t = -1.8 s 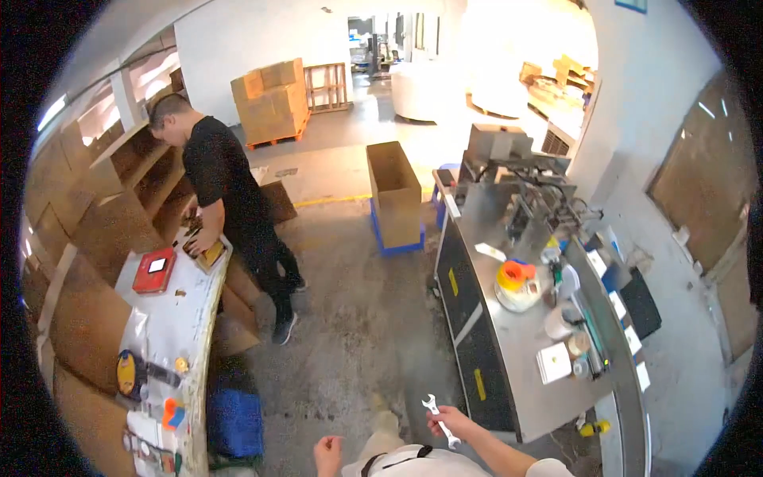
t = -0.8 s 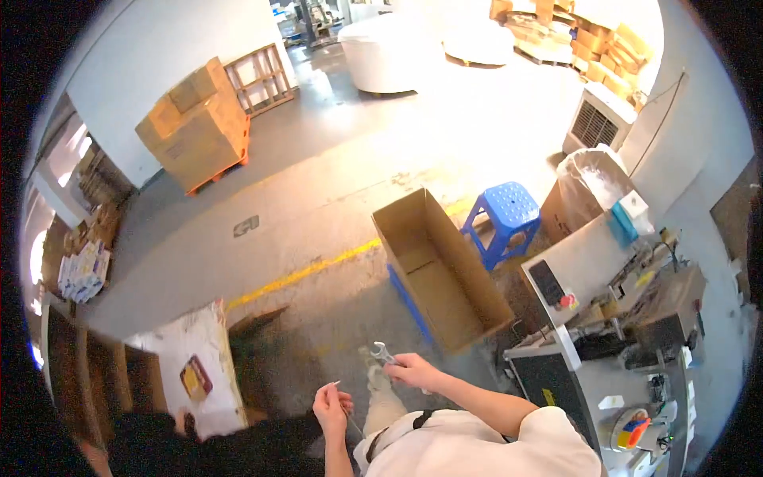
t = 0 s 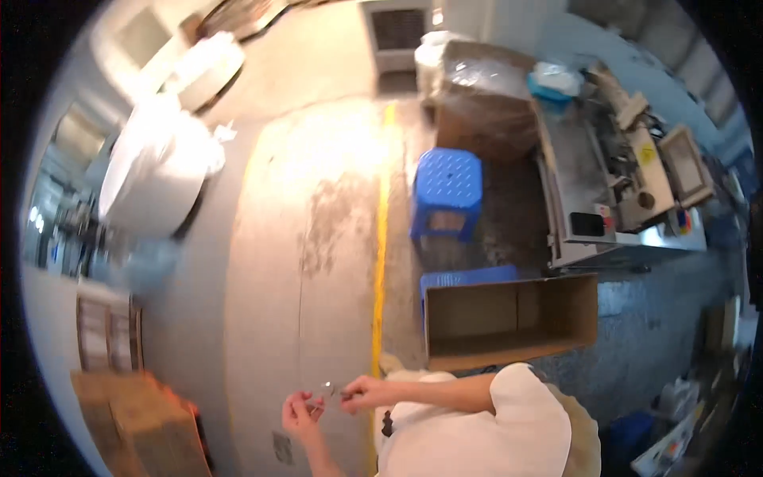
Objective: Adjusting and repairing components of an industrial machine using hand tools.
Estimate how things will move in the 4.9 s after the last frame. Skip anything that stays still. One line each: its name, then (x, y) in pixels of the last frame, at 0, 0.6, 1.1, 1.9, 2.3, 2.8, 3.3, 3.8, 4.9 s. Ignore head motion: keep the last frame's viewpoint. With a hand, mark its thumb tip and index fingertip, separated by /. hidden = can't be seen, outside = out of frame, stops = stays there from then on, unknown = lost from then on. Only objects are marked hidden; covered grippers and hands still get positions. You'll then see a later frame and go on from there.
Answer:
silver open-end wrench: (345, 394) (371, 237) (439, 193) (549, 184) (583, 167) (590, 177) (624, 185) (627, 185) (631, 169)
long silver hex key: (314, 405) (343, 198) (437, 158) (556, 161) (595, 133) (614, 144) (624, 145) (624, 151) (585, 140)
left hand: (303, 396)/(313, 395) (334, 172)/(340, 182) (444, 134)/(444, 146) (567, 150)/(564, 158) (599, 130)/(598, 135) (616, 140)/(615, 147) (625, 140)/(624, 146) (622, 144)/(622, 151) (593, 143)/(589, 145)
right hand: (354, 408)/(355, 410) (356, 233)/(358, 235) (435, 190)/(436, 192) (549, 176)/(546, 180) (585, 166)/(580, 166) (589, 175)/(585, 175) (611, 175)/(605, 174) (625, 182)/(622, 182) (630, 165)/(627, 165)

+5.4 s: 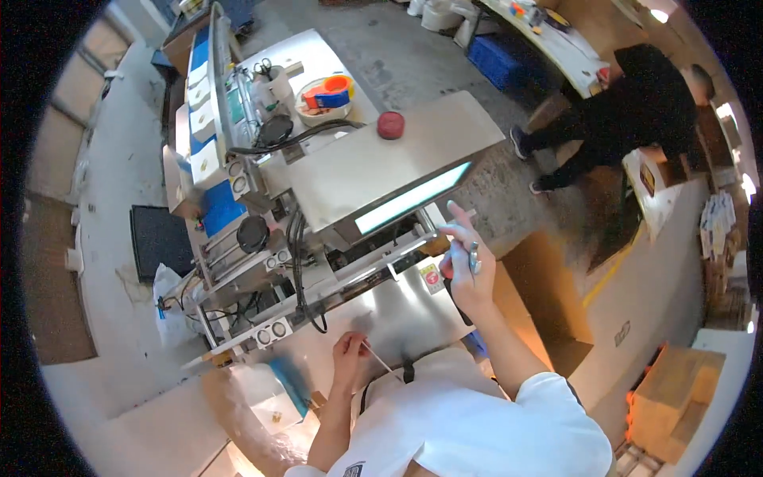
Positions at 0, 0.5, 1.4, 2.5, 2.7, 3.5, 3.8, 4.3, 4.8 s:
silver open-end wrench: (472, 256) (459, 248) (417, 323) (398, 320) (396, 314) (377, 271) (378, 269) (363, 272) (367, 270)
long silver hex key: (380, 360) (381, 361) (370, 359) (346, 311) (327, 293) (321, 283) (321, 281) (338, 273) (339, 270)
left hand: (363, 336)/(368, 338) (362, 336)/(368, 340) (346, 339)/(353, 340) (335, 312)/(335, 304) (324, 295)/(329, 288) (315, 280)/(322, 275) stops
right hand: (460, 246)/(447, 230) (452, 239)/(436, 224) (409, 325)/(405, 329) (383, 295)/(383, 297) (382, 284)/(384, 287) (377, 267)/(380, 272) (375, 262)/(379, 267) (358, 260)/(364, 266) (365, 259)/(373, 267)

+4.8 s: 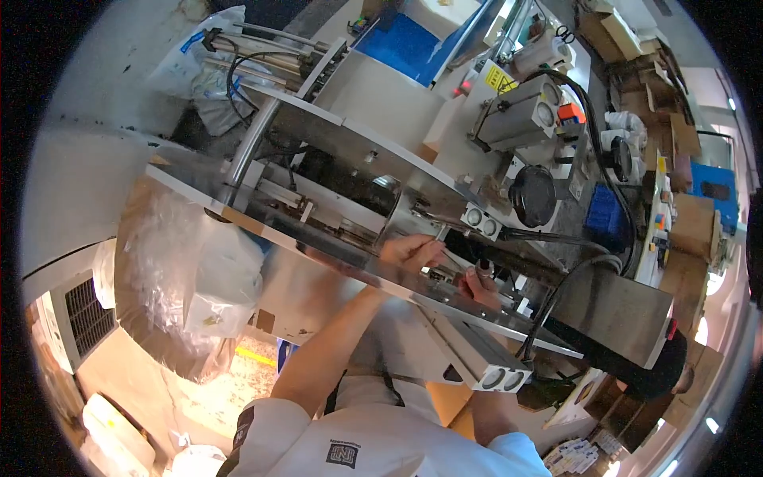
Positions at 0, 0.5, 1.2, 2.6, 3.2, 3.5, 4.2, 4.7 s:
silver open-end wrench: (459, 277) (487, 287) (480, 287) (457, 279) (457, 280) (456, 280) (467, 283) (491, 292)
long silver hex key: (451, 254) (465, 267) (465, 263) (440, 254) (438, 247) (439, 247) (453, 257) (462, 261)
right hand: (471, 269)/(466, 280) (504, 286)/(490, 285) (492, 286)/(482, 285) (470, 267)/(458, 269) (479, 275)/(470, 280) (477, 273)/(468, 281) (491, 274)/(478, 277) (506, 293)/(492, 288)

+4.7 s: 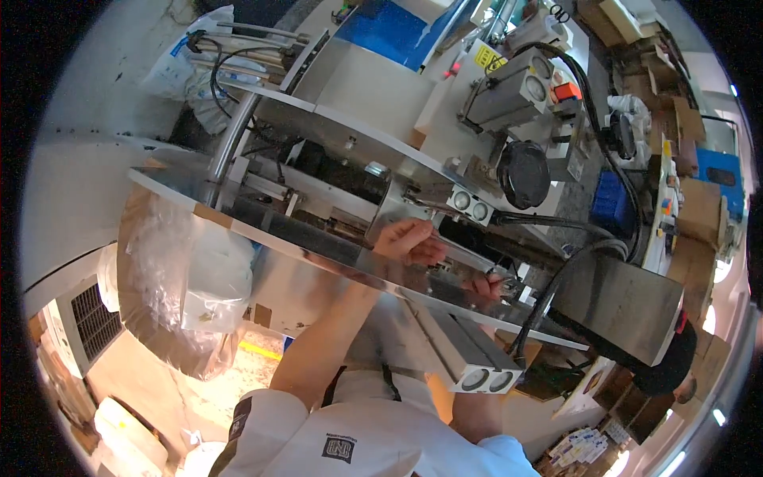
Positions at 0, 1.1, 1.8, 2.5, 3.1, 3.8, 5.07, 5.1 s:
silver open-end wrench: (491, 280) (457, 267) (481, 260) (475, 260) (491, 267) hidden (491, 268) (490, 270)
long silver hex key: (458, 248) (438, 255) (455, 251) (449, 248) (462, 254) (482, 266) (458, 251) (455, 251)
left hand: (428, 225)/(436, 231) (411, 214)/(421, 222) (445, 240)/(456, 245) (447, 245)/(459, 249) (446, 239)/(458, 243) (451, 238)/(459, 252) (448, 240)/(448, 245) (447, 240)/(446, 245)
right hand: (506, 282)/(492, 276) (476, 260)/(452, 257) (486, 260)/(468, 276) (483, 259)/(466, 272) (500, 268)/(486, 261) (534, 283)/(525, 285) (500, 265)/(485, 259) (499, 265)/(485, 260)

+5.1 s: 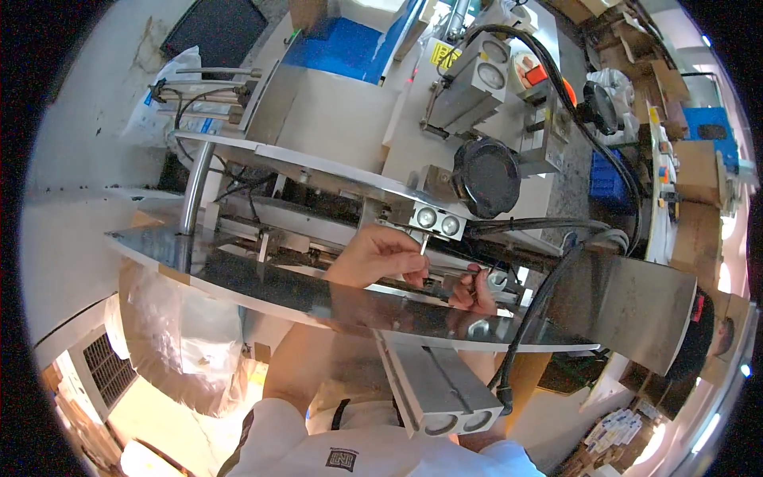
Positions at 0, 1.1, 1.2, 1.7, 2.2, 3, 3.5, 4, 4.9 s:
silver open-end wrench: (483, 280) hidden hidden (481, 287) (463, 283) (464, 281) (461, 277) (440, 289) (457, 302)
long silver hex key: (440, 268) (462, 284) (471, 291) (457, 272) (441, 271) (437, 269) (437, 268) (439, 262) (469, 279)
right hand: (493, 274)/(476, 271) (517, 284)/(489, 290) (523, 290)/(494, 287) (518, 275)/(493, 273) (485, 275)/(473, 273) (477, 276)/(465, 273) (475, 272)/(463, 269) (476, 254)/(460, 255) (521, 280)/(512, 280)

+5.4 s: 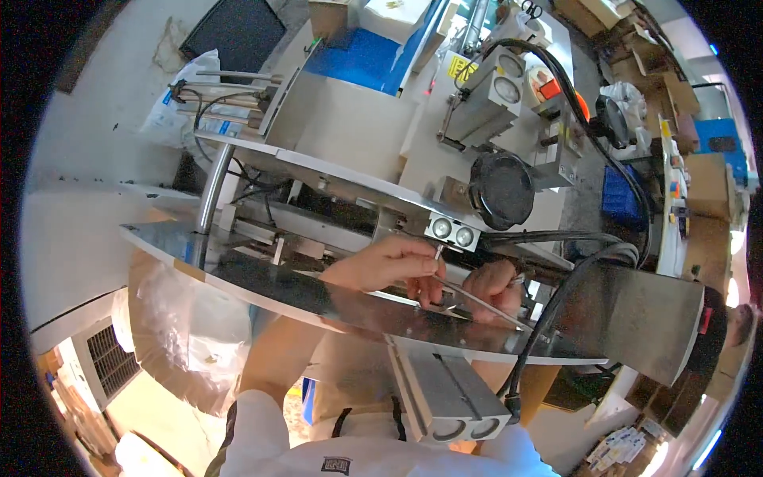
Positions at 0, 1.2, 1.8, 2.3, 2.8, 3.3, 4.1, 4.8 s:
long silver hex key: (477, 299) (441, 281) (439, 273) (464, 286) (475, 289) (477, 297) (433, 273) (434, 270)
left hand: (440, 264)/(443, 281) (439, 276)/(436, 282) (438, 271)/(438, 278) (436, 268)/(432, 277) (437, 264)/(435, 275) (436, 263)/(437, 278) (422, 265)/(419, 271) (422, 260)/(418, 267)
right hand: (511, 299)/(489, 298) (504, 304)/(481, 296) (467, 348)/(457, 339) (494, 297)/(486, 276) (536, 300)/(528, 297) (544, 313)/(522, 323) (485, 289)/(463, 285) (473, 279)/(461, 279)

